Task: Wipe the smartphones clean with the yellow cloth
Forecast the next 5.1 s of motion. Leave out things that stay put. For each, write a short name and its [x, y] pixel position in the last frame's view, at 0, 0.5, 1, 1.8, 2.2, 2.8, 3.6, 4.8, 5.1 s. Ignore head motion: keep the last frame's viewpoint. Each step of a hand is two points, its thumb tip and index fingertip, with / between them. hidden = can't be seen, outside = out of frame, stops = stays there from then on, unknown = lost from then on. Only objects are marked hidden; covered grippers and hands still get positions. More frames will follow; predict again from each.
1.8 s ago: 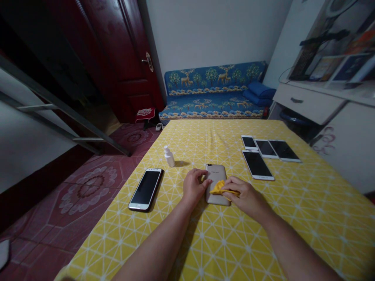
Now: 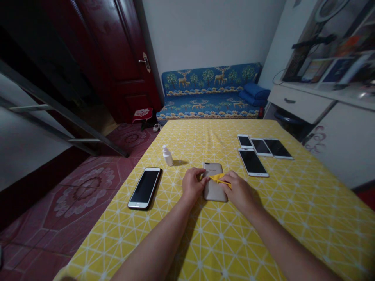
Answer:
yellow cloth: [219, 179] [215, 190] [213, 194] [215, 186] [216, 183] [216, 174] [213, 162] [209, 173] [209, 177]
right hand: [223, 182]/[219, 181] [220, 194]/[219, 197] [219, 196]/[218, 200] [220, 190]/[216, 190] [220, 186]/[217, 186] [219, 176]/[216, 175] [216, 163]/[214, 163] [216, 176]/[209, 177] [216, 181]/[209, 183]

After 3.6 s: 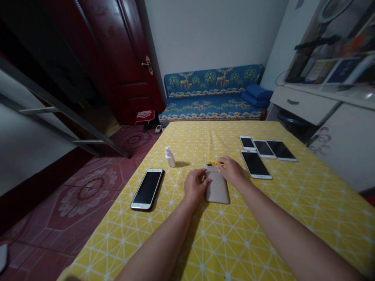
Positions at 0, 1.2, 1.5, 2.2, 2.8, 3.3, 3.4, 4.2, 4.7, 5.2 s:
yellow cloth: [216, 164] [211, 175] [211, 180] [211, 200] [212, 174] [208, 168] [208, 168] [221, 195] [236, 171] [236, 171]
right hand: [218, 165]/[217, 165] [218, 178]/[211, 179] [219, 183]/[211, 185] [222, 201]/[212, 205] [219, 175]/[212, 175] [214, 166]/[207, 166] [214, 167]/[207, 168] [229, 194]/[219, 196] [237, 185]/[231, 183] [237, 185]/[231, 186]

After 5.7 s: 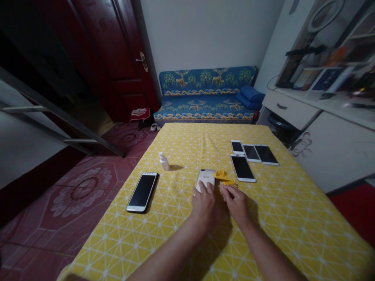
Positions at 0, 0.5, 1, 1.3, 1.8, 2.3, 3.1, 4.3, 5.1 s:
yellow cloth: [224, 179] [224, 179] [224, 179] [224, 179] [224, 179] [224, 179] [224, 179] hidden [205, 180]
gold smartphone: [206, 182] [203, 181] [226, 182] [266, 179] [264, 177] [264, 177] [261, 175] stops
left hand: [216, 207]/[210, 185] [197, 191]/[199, 182] [217, 196]/[218, 186] [216, 196]/[216, 189] [217, 195]/[218, 190] [251, 205]/[254, 185] [249, 198]/[248, 184] [233, 181]/[236, 180] [206, 177]/[206, 178]
right hand: [223, 187]/[219, 189] [220, 188]/[216, 187] [238, 193]/[235, 185] [274, 192]/[277, 187] [275, 188]/[277, 183] [274, 188]/[277, 183] [269, 185]/[273, 181] [236, 181]/[230, 176] [208, 179]/[206, 178]

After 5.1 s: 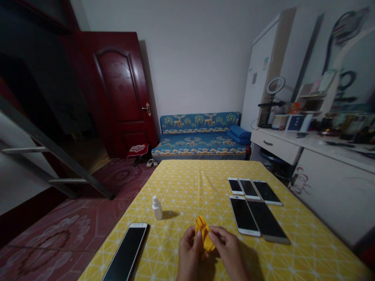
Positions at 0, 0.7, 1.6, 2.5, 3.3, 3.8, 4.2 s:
yellow cloth: [204, 234] [210, 234] [214, 241] [212, 241] [231, 231] [228, 232] [234, 233]
white smartphone: [126, 254] [126, 254] [126, 254] [128, 249] [212, 245] [211, 241] [211, 235]
left hand: [205, 230]/[206, 231] [209, 231]/[208, 232] [193, 242]/[197, 238] [135, 256]/[117, 238] [213, 243]/[210, 241] [206, 241]/[209, 240] [204, 238]/[208, 230]
right hand: [208, 232]/[206, 230] [219, 232]/[215, 232] [216, 236]/[216, 236] [216, 236]/[215, 236] [234, 229]/[233, 226] [228, 229]/[230, 225] [234, 229]/[234, 226]

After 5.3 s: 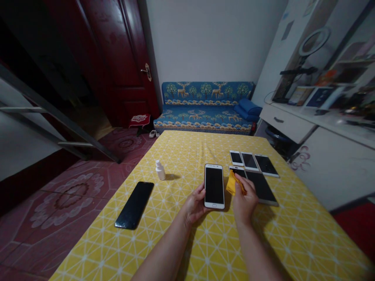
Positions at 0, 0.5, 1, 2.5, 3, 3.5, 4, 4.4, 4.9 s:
yellow cloth: [234, 183] [224, 175] [217, 173] [209, 176] [218, 173] [207, 181] [218, 177] [208, 182] [217, 180]
right hand: [240, 183]/[236, 174] [229, 180]/[224, 169] [224, 179]/[215, 170] [215, 180]/[206, 173] [225, 180]/[216, 171] [212, 184]/[204, 177] [226, 183]/[217, 174] [214, 187]/[205, 179] [225, 187]/[215, 177]

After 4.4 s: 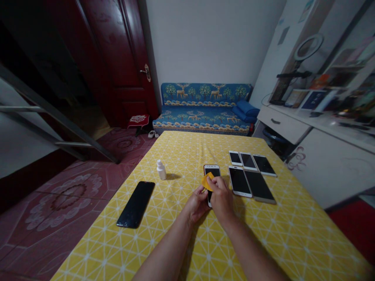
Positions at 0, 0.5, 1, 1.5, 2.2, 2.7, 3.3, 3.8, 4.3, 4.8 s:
yellow cloth: [208, 181] [217, 180] [212, 184] [213, 187] [212, 205] [222, 199] [229, 184] [225, 173] [218, 174] [214, 185]
white smartphone: [213, 187] [213, 186] [213, 186] [213, 186] [209, 183] [210, 184] [218, 191] [219, 192] [220, 196] [218, 192]
left hand: [211, 191]/[211, 180] [211, 191]/[211, 179] [211, 191]/[211, 180] [209, 191]/[211, 180] [205, 186]/[205, 177] [206, 186]/[206, 177] [212, 191]/[215, 181] [213, 193]/[217, 182] [216, 194]/[219, 184] [209, 187]/[217, 188]
right hand: [215, 186]/[205, 178] [225, 186]/[215, 177] [219, 189]/[208, 181] [220, 192]/[209, 184] [223, 208]/[207, 202] [233, 206]/[216, 197] [240, 192]/[224, 181] [234, 180]/[222, 172] [228, 178]/[214, 173] [224, 187]/[208, 183]

